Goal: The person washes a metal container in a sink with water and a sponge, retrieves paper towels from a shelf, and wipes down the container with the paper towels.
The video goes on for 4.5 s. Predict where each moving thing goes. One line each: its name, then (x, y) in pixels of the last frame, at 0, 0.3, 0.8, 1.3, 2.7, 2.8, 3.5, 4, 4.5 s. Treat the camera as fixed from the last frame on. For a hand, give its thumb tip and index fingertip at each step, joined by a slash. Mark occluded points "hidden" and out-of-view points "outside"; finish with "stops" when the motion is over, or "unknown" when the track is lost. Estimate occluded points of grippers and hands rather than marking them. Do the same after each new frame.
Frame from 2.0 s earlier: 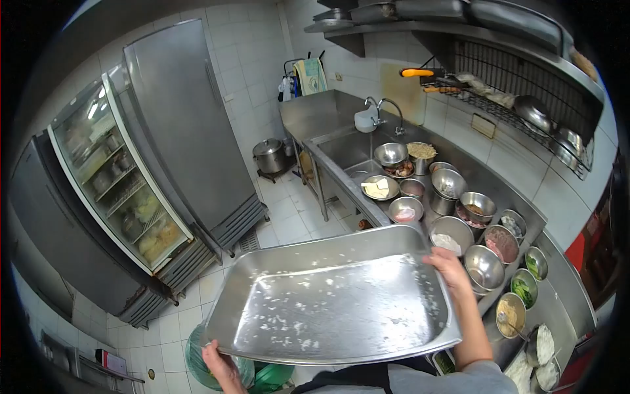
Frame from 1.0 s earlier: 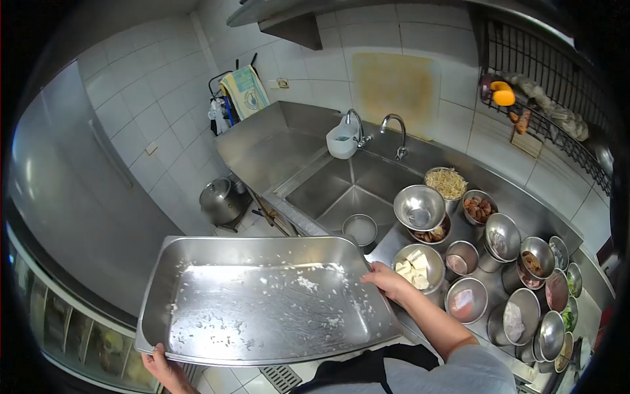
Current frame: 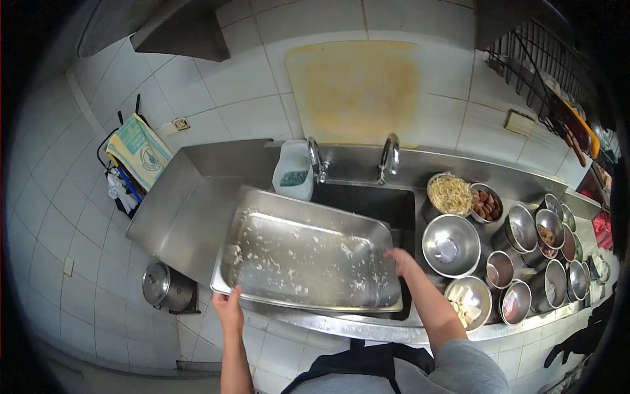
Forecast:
rectangular steel pan: (307, 256) (315, 259) (325, 262) (325, 260) (312, 246) (307, 245) (312, 249) (319, 252) (320, 249)
green and blue sponge: (293, 178) (293, 178) (293, 178) (293, 178) (293, 178) (285, 177) (314, 241) (322, 266) (342, 264)
tall chrome gooseneck faucet: (392, 144) (392, 144) (392, 144) (399, 140) (356, 134) stops
left hand: (238, 287)/(228, 277) (249, 282)/(243, 276) (265, 286)/(260, 278) (265, 290)/(260, 280) (256, 271)/(251, 257) (261, 270)/(255, 256) (267, 256)/(263, 241) (268, 268)/(268, 245) (269, 264)/(271, 242)
right hand: (382, 254)/(382, 253) (385, 266)/(387, 266) (374, 228)/(386, 221) (372, 179)/(375, 179) (295, 186)/(296, 186) (286, 180)/(288, 177) (318, 229)/(316, 228) (321, 269)/(324, 257) (339, 264)/(348, 256)

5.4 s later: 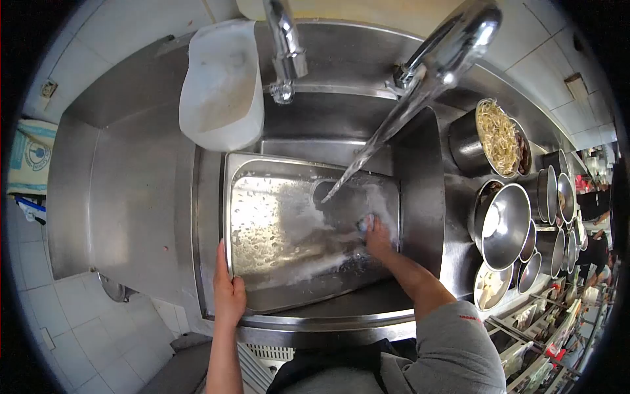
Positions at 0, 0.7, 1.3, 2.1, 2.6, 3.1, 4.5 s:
green and blue sponge: (367, 225) (356, 273) (244, 187) (348, 184) (383, 185) (335, 198) (374, 245)
right hand: (367, 238)/(370, 227) (341, 276)/(344, 274) (251, 167)/(241, 169) (357, 168)/(350, 166) (369, 175)/(375, 176) (344, 193)/(357, 192) (369, 258)/(371, 255)

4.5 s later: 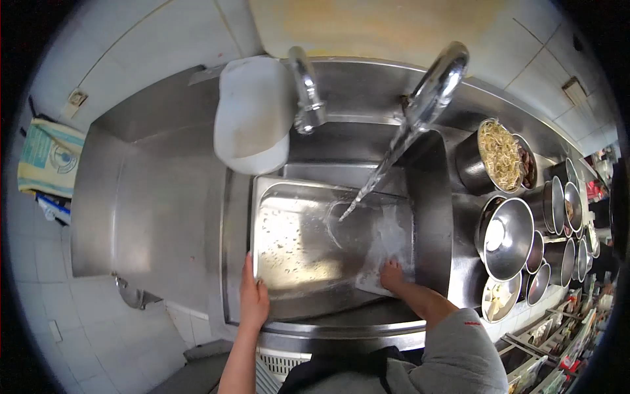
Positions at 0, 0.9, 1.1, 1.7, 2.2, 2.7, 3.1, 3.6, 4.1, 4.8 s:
rectangular steel pan: (333, 241) (328, 248) (329, 247) (327, 246) (326, 244) (325, 248) stops
green and blue sponge: (389, 263) (269, 242) (270, 254) (277, 246) (269, 266) (282, 278) (291, 286) (346, 280) (330, 273) (359, 268)
right hand: (384, 275)/(386, 273) (267, 246)/(263, 240) (272, 261)/(264, 255) (284, 249)/(281, 239) (270, 271)/(262, 263) (271, 298)/(271, 297) (298, 293)/(298, 288) (352, 283)/(352, 279) (338, 271)/(338, 268) (359, 262)/(358, 262)

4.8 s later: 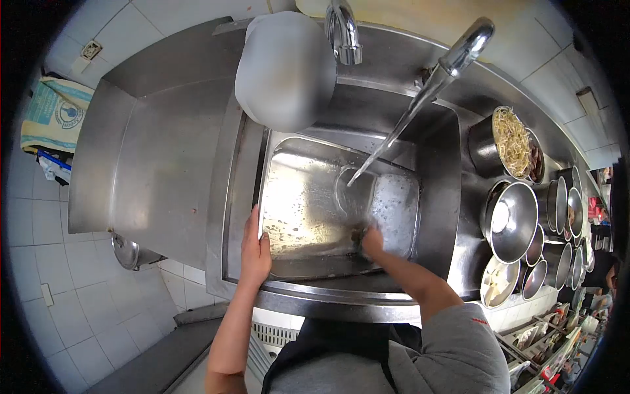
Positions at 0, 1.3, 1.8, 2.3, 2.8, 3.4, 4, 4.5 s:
green and blue sponge: (362, 236) (396, 239) (323, 260) (276, 164) (278, 159) (328, 184) (276, 227) (270, 210)
right hand: (362, 230)/(362, 230) (398, 246)/(397, 243) (324, 261)/(325, 253) (281, 148)/(281, 150) (275, 168)/(275, 162) (331, 181)/(332, 174) (278, 236)/(274, 228) (277, 224)/(272, 220)

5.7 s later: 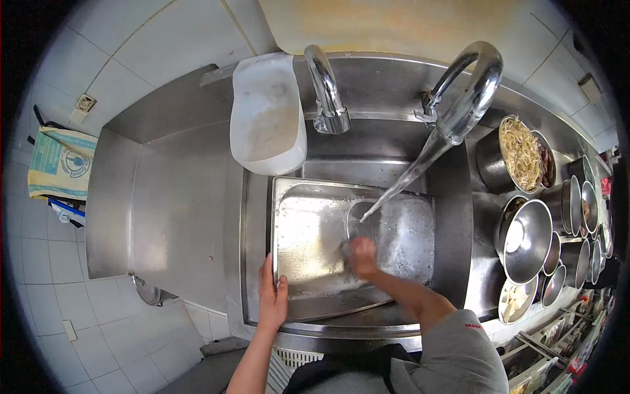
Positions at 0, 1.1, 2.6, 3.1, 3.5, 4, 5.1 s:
rectangular steel pan: (352, 248) (350, 245) (356, 240) (348, 243) (360, 236) (387, 244) (390, 235)
green and blue sponge: (348, 251) (414, 266) (277, 189) (250, 136) (274, 129) stops
left hand: (283, 278)/(270, 256) (282, 278)/(270, 257) (251, 285)/(267, 260) (273, 281)/(272, 263) (292, 282)/(275, 260) (346, 312)/(331, 270) (352, 201)/(382, 183)
right hand: (350, 256)/(353, 242) (402, 276)/(403, 266) (272, 210)/(271, 194) (251, 162)/(237, 142) (355, 180)/(342, 179) (355, 167)/(341, 173) (420, 195)/(407, 179)

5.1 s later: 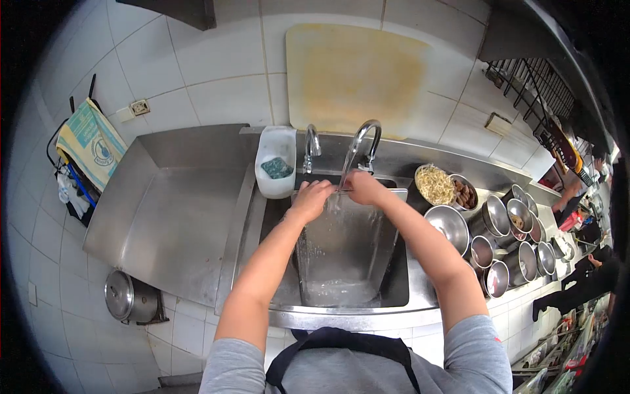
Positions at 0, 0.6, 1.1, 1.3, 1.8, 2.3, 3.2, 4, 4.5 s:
left hand: (319, 196)/(335, 189) (330, 188)/(329, 187) (315, 205)/(316, 205) (315, 245)/(316, 249) (355, 187)/(358, 184) (373, 186)/(378, 197) (390, 206)/(384, 208) (386, 277)/(386, 280) (302, 270)/(304, 259)
right hand: (353, 192)/(346, 186) (329, 161)/(322, 160) (326, 179)/(317, 182) (331, 179)/(326, 184) (345, 170)/(347, 167) (357, 167)/(353, 170) (402, 215)/(395, 215) (431, 245)/(422, 242) (327, 198)/(314, 200)

